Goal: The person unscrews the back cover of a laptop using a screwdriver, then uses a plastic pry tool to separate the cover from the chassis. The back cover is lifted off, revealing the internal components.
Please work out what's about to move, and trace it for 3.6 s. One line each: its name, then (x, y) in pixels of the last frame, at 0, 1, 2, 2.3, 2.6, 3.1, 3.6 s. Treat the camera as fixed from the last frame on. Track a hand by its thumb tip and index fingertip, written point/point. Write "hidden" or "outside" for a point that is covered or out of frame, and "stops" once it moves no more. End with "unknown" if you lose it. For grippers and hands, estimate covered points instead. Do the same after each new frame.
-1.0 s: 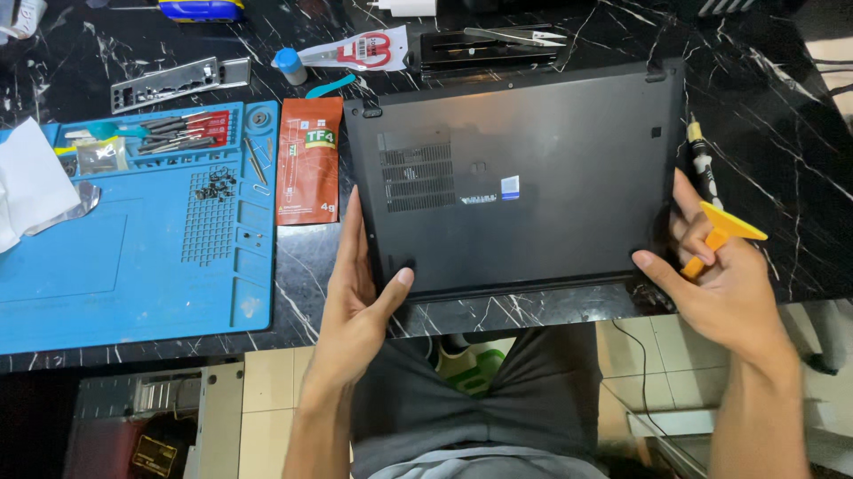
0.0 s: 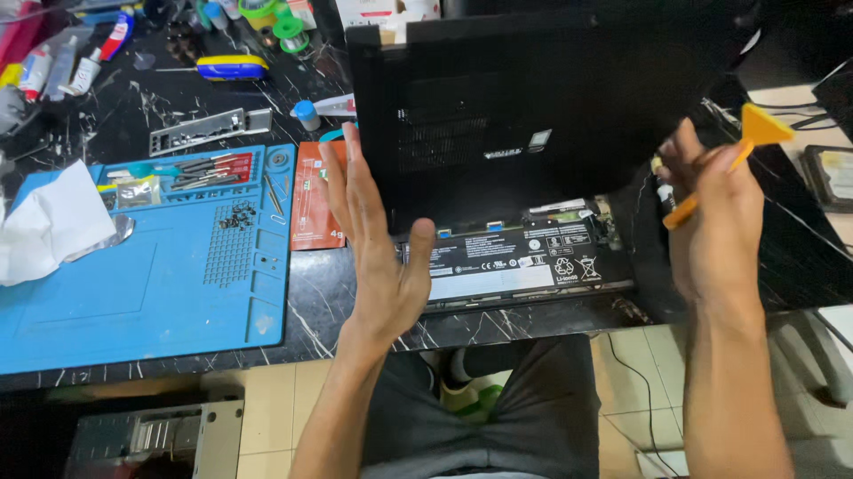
black laptop back cover: (526, 122) (513, 181) (495, 179) (523, 151) (558, 217) (531, 257) (586, 187)
orange plastic pry tool: (736, 156) (740, 185) (741, 216) (740, 161) (805, 210) (775, 277) (815, 282)
left hand: (425, 219)/(355, 157) (340, 238)/(349, 187) (326, 232)/(314, 191) (346, 214)/(343, 194) (351, 226)/(359, 198) (350, 230)/(350, 214) (374, 180)/(376, 178)
right hand: (722, 154)/(697, 171) (691, 202)/(709, 226) (650, 238)/(709, 253) (656, 170)/(716, 186) (726, 197)/(749, 222) (739, 224)/(761, 284) (732, 208)/(775, 274)

